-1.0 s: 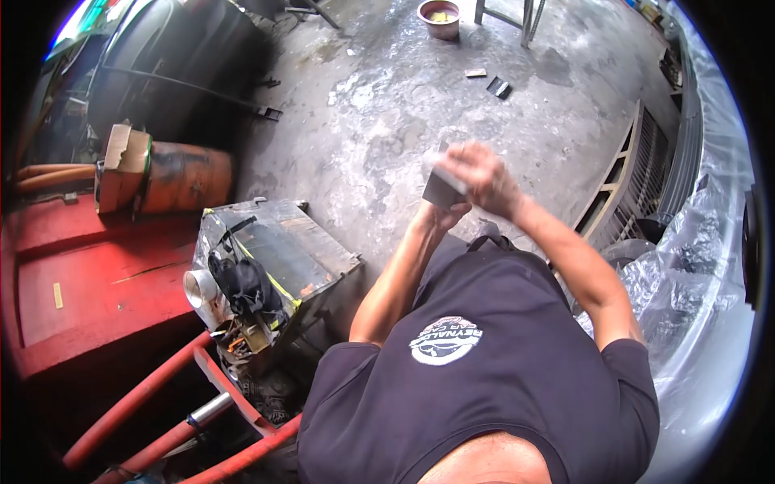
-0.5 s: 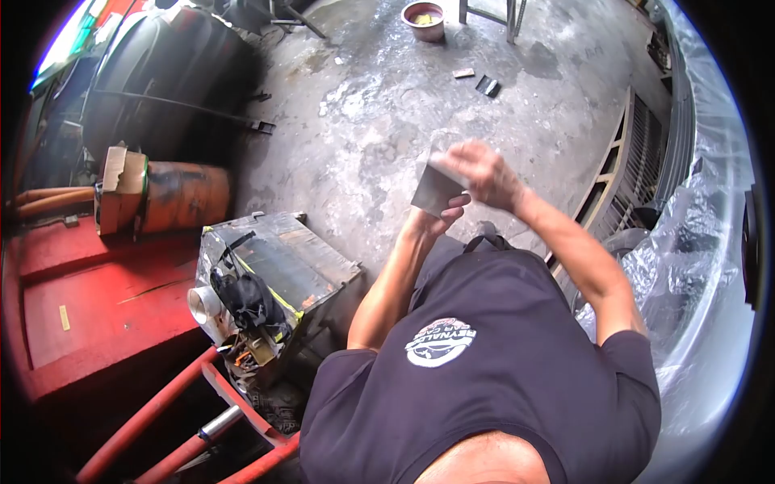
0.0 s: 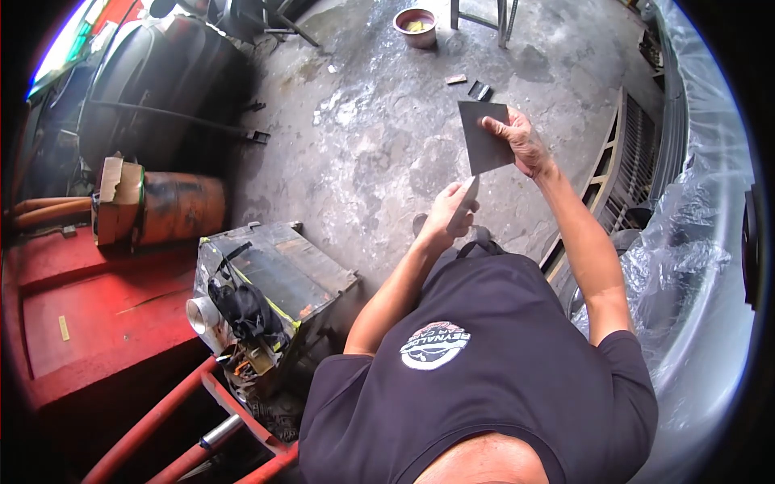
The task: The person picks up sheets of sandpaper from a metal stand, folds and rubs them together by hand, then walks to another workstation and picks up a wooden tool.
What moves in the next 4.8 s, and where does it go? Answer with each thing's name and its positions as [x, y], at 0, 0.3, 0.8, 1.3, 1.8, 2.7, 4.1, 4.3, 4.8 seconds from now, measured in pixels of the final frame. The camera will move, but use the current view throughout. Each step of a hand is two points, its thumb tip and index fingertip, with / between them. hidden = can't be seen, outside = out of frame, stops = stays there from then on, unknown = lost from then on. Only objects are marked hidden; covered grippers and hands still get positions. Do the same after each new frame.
gray rectangular sheet: [463, 206] [448, 184] [455, 166] [463, 136] [486, 168] [416, 150] [570, 222] [531, 297] [469, 432]
gray rectangular sheet: [486, 136] [494, 180] [503, 137] [479, 178] [495, 128] [500, 143] [511, 324] hidden hidden
left hand: [467, 181]/[470, 191] [456, 168]/[458, 176] [438, 154]/[439, 151] [465, 131]/[459, 124] [483, 158]/[484, 153] [428, 126]/[434, 136] [583, 229]/[586, 231] [542, 306]/[543, 310] [476, 437]/[475, 435]
right hand: [487, 120]/[483, 114] [489, 169]/[487, 162] [513, 139]/[512, 127] [488, 160]/[487, 149] [502, 125]/[506, 121] [505, 145]/[508, 146] [511, 317]/[507, 310] [399, 300]/[389, 294] [413, 473]/[424, 467]

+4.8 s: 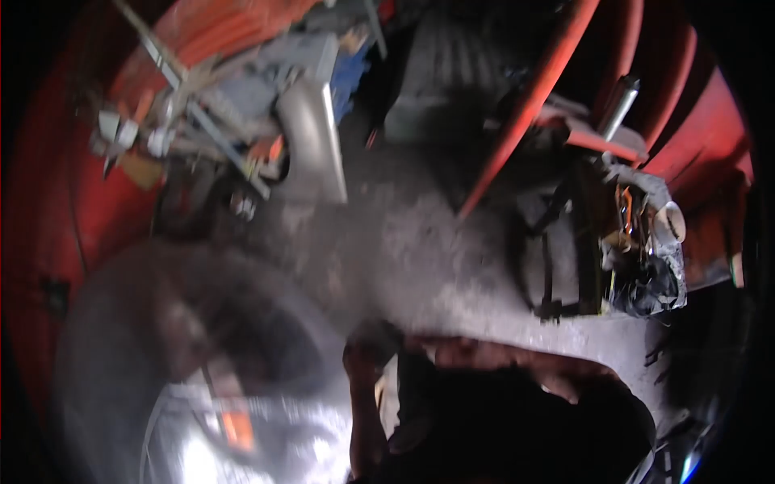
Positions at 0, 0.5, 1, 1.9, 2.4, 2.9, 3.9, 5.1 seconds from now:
gray rectangular sheet: [380, 341] [346, 186] [417, 76] [493, 49] [500, 42] [517, 29] [525, 28] [521, 22]
gray rectangular sheet: hidden hidden [426, 77] [493, 49] [500, 42] [517, 29] [525, 28] [521, 22]
left hand: [370, 344]/[369, 337] [338, 175]/[343, 173] [415, 73]/[417, 72] [430, 38]/[439, 50] [455, 21]/[464, 36] outside unknown
right hand: [444, 350]/[425, 340] [452, 273]/[442, 255] [426, 78]/[433, 74] [489, 50]/[493, 50] [499, 44]/[504, 42] [516, 30]/[521, 29] [522, 28]/[527, 30] [519, 24]/[524, 23]

